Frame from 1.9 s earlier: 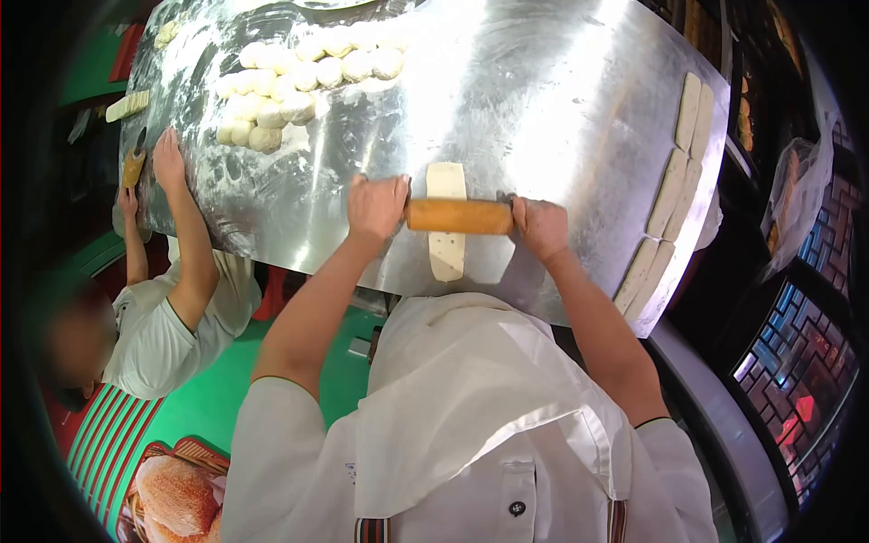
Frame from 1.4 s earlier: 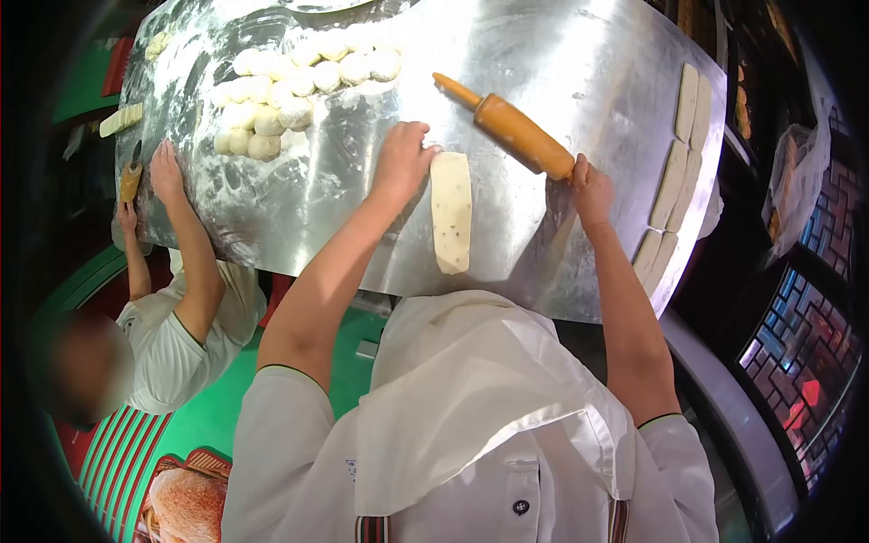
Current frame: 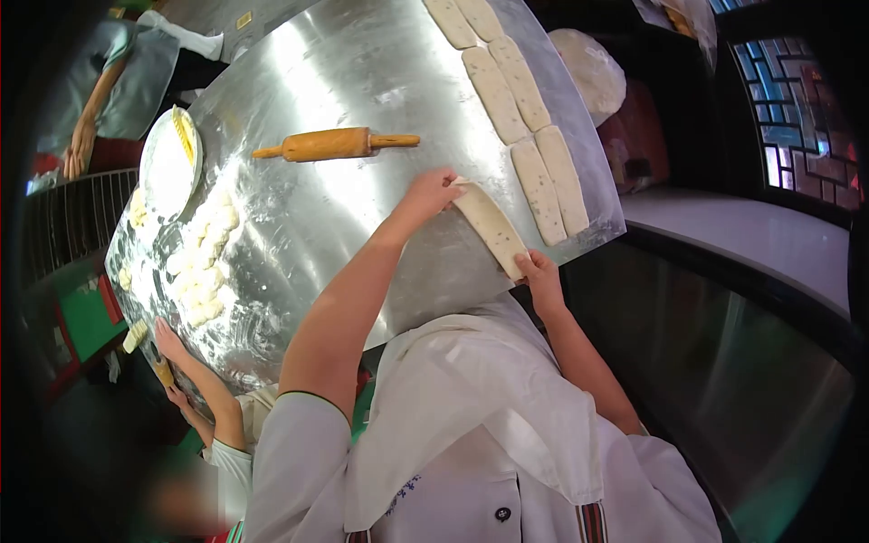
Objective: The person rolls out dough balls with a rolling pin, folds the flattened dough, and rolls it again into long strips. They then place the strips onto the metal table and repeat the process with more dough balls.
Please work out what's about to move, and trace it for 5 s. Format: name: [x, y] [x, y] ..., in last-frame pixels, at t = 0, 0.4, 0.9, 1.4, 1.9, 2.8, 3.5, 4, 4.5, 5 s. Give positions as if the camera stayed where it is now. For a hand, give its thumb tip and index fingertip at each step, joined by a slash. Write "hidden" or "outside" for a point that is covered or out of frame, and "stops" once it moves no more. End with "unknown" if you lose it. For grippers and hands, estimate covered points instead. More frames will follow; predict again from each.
long speckled dough strip: [490, 228] [513, 206] [515, 209] [516, 206] [514, 205] [505, 202] [514, 215] [512, 213] stops
left hand: [461, 193]/[454, 192] [499, 159]/[489, 158] [501, 160]/[493, 156] [495, 162]/[490, 147] [495, 207]/[485, 184] [486, 191]/[481, 172] [475, 174]/[474, 168] [489, 211]/[488, 197] [480, 182]/[471, 167] [477, 173]/[469, 161]
right hand: [517, 255]/[509, 257] [531, 241]/[522, 243] [533, 243]/[524, 247] [535, 249]/[532, 248] [545, 247]/[547, 238] [508, 221]/[507, 186] [499, 194]/[490, 163] [508, 208]/[498, 175] [506, 207]/[496, 173] [552, 180]/[546, 162]

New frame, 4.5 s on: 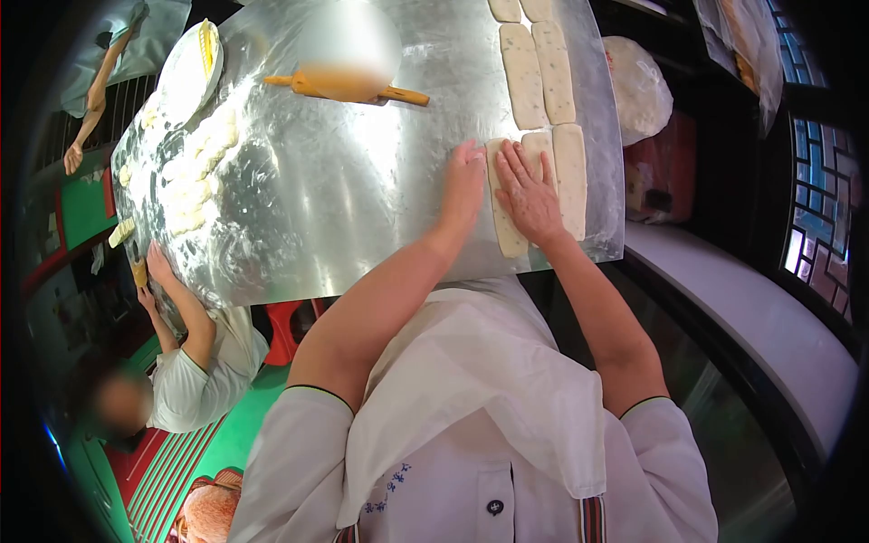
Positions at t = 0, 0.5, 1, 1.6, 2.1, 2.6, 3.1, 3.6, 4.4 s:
wooden rolling pin: [337, 86] [337, 86] [337, 86] [337, 86] [354, 95] [352, 140] [347, 141] [357, 136] [347, 142]
pale piece of dough: hidden hidden hidden hidden [194, 221] [194, 221] [194, 221] [196, 220] [219, 229]
left hand: [479, 159]/[475, 142] [478, 149]/[476, 135] [483, 177]/[482, 171] [336, 241]/[334, 230] [265, 299]/[257, 291] [222, 296]/[206, 302] [218, 237]/[201, 234] [202, 222]/[185, 225] [228, 227]/[211, 224]
right hand: [501, 193]/[500, 155] [556, 180]/[555, 158] [517, 234]/[518, 199] [446, 154]/[441, 118] [399, 143]/[410, 129] [400, 182]/[412, 182] [393, 184]/[405, 183] [404, 178]/[415, 179] [392, 184]/[405, 185]

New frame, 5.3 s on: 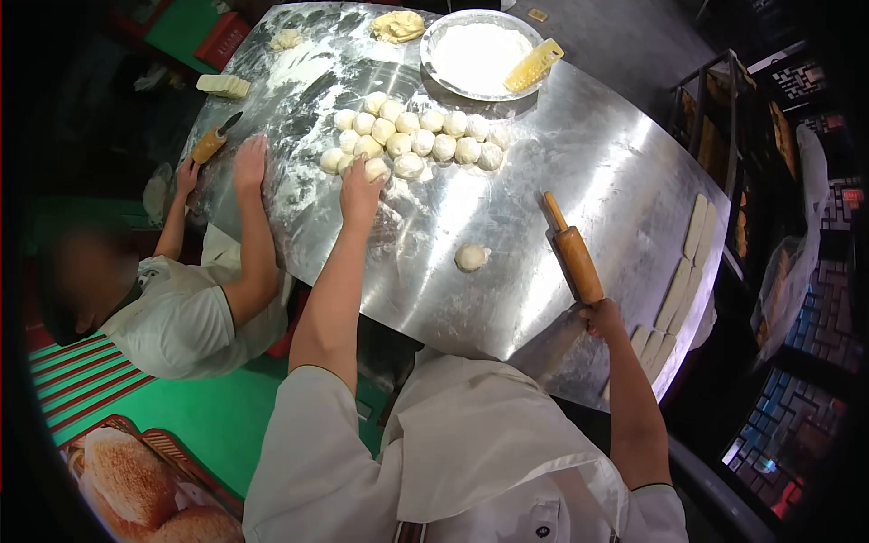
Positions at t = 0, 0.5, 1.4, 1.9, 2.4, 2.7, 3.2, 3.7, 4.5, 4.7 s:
pale piece of dough: [470, 257] [470, 257] [460, 276] [458, 280] [457, 280] [463, 279] [416, 209] [408, 238] [508, 288] [505, 300]
left hand: [381, 180]/[365, 162] [402, 208]/[397, 190] [469, 290]/[467, 258] [467, 310]/[448, 266] [467, 305]/[445, 264] [471, 296]/[472, 263] [431, 221]/[416, 198] [431, 250]/[413, 228] [516, 301]/[514, 279] [517, 308]/[512, 287]

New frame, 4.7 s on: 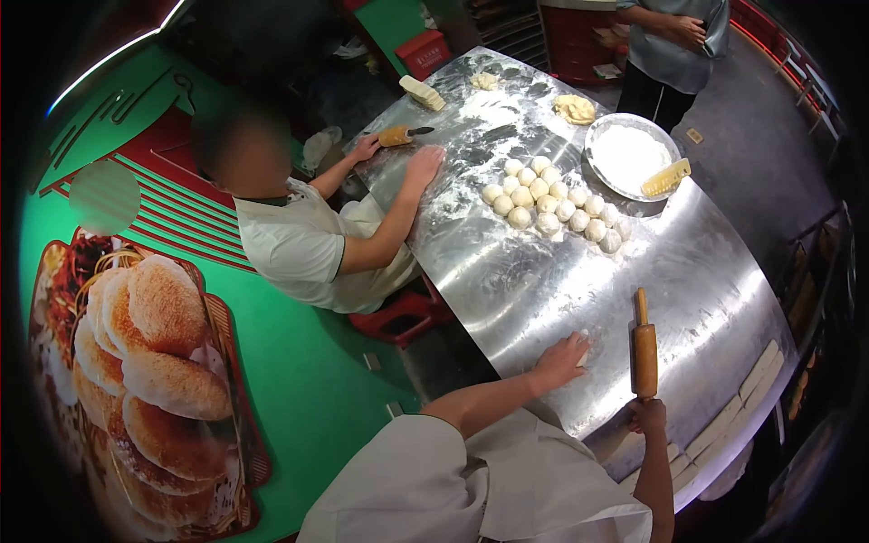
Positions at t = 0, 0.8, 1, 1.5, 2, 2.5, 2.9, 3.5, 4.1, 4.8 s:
wooden rolling pin: [645, 360] [643, 362] [660, 372] [660, 372] [644, 359] [643, 367] [644, 367] [636, 391] [599, 335] [624, 353]
pale piece of dough: [576, 356] [575, 368] [575, 368] [575, 368] [575, 368] [560, 288] [593, 332] stops
left hand: [582, 370]/[586, 350] [599, 366]/[610, 328] [635, 359]/[645, 335] [668, 336]/[675, 324] [578, 327]/[579, 311] [568, 306]/[565, 285] [590, 347]/[596, 326] [606, 354]/[617, 326] [585, 294]/[599, 274] [597, 247]/[605, 235]
right hand: [633, 406]/[637, 418] [641, 406]/[661, 389] [652, 371]/[666, 326] [666, 327]/[667, 303] [641, 393]/[666, 379] [631, 403]/[656, 390] [632, 402]/[656, 390] [627, 421]/[650, 411] [623, 351]/[628, 361] [642, 379]/[635, 389]

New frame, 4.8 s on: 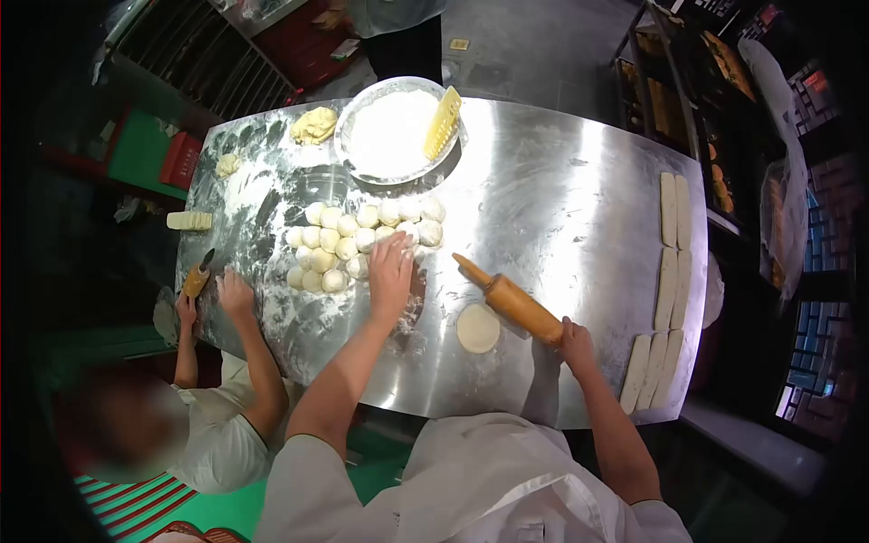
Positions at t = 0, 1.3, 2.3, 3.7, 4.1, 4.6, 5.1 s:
wooden rolling pin: [524, 310] [561, 283] [556, 287] [514, 317] [516, 377] [568, 326] [574, 321]
pale piece of dough: [478, 327] [480, 330] [386, 318] [508, 350] [512, 347] [389, 286] [509, 380]
left hand: [414, 261]/[413, 242] [475, 322]/[469, 303] [386, 322]/[375, 318] [470, 296]/[463, 268] [503, 343]/[496, 322] [391, 297]/[382, 293] [481, 376]/[479, 371]
right hand: [560, 322]/[561, 330] [582, 312]/[576, 335] [581, 316]/[575, 336] [562, 282]/[566, 298] [558, 364]/[563, 373] [595, 352]/[589, 365] [593, 355]/[592, 364]

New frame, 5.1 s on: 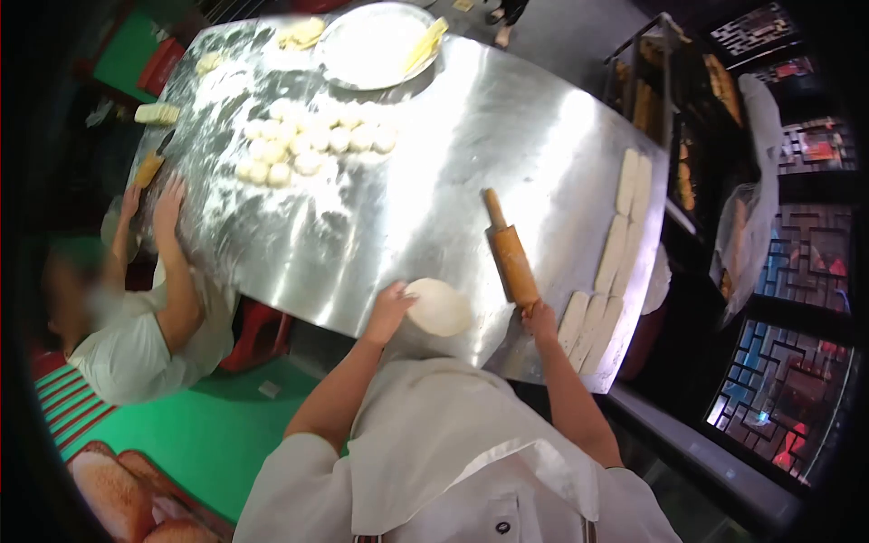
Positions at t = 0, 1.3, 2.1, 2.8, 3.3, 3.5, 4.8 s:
wooden rolling pin: [513, 266] [503, 266] [442, 278] [438, 299] [468, 300] [496, 281] [436, 314]
pale piece of dough: [437, 307] [426, 278] [433, 266] [433, 260] [329, 194] [369, 200] [443, 260]
left hand: [408, 297]/[407, 292] [429, 272]/[427, 237] [397, 248]/[387, 259] [427, 234]/[419, 227] [307, 207]/[301, 202] [378, 235]/[378, 223] [393, 298]/[389, 303]
right hand: [527, 303]/[525, 313] [513, 306]/[521, 300] [490, 267]/[494, 279] [484, 287]/[488, 298] [510, 309]/[510, 323] [532, 304]/[522, 321] [482, 305]/[487, 314]

